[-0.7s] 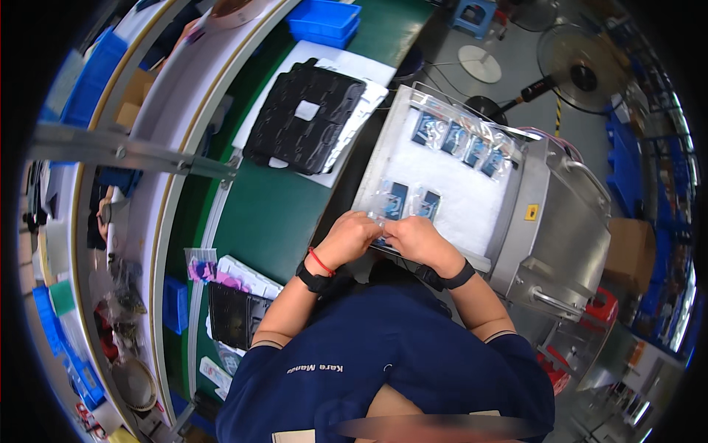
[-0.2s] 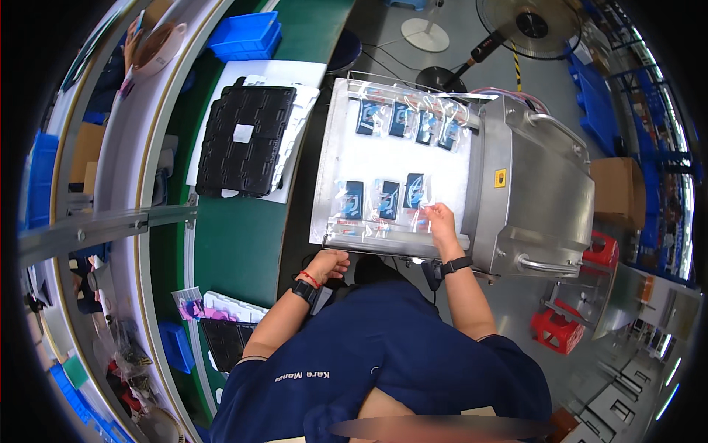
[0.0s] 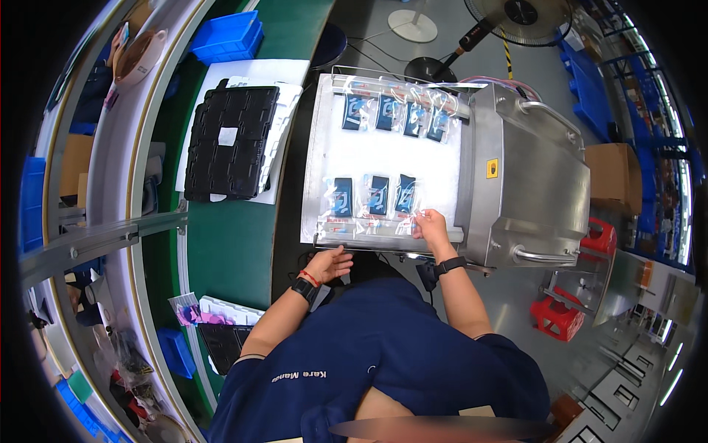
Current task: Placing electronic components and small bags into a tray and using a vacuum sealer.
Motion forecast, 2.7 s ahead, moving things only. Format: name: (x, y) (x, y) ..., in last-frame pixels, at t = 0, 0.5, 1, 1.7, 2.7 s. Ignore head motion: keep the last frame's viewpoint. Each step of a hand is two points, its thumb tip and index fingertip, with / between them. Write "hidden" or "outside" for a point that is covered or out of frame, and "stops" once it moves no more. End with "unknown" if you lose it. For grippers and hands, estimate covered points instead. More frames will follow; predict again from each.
metal wire bag clamp bar: (374, 250) (377, 245) (378, 235) (379, 224) (380, 223)
left hand: (341, 249)/(346, 254) (338, 246)/(347, 248) (346, 242)/(353, 239) (331, 213)/(329, 201) (325, 199)/(317, 186)
right hand: (417, 217)/(416, 216) (405, 232)/(412, 217) (404, 241)/(405, 231) (402, 237)/(401, 233) (379, 236)/(377, 227)

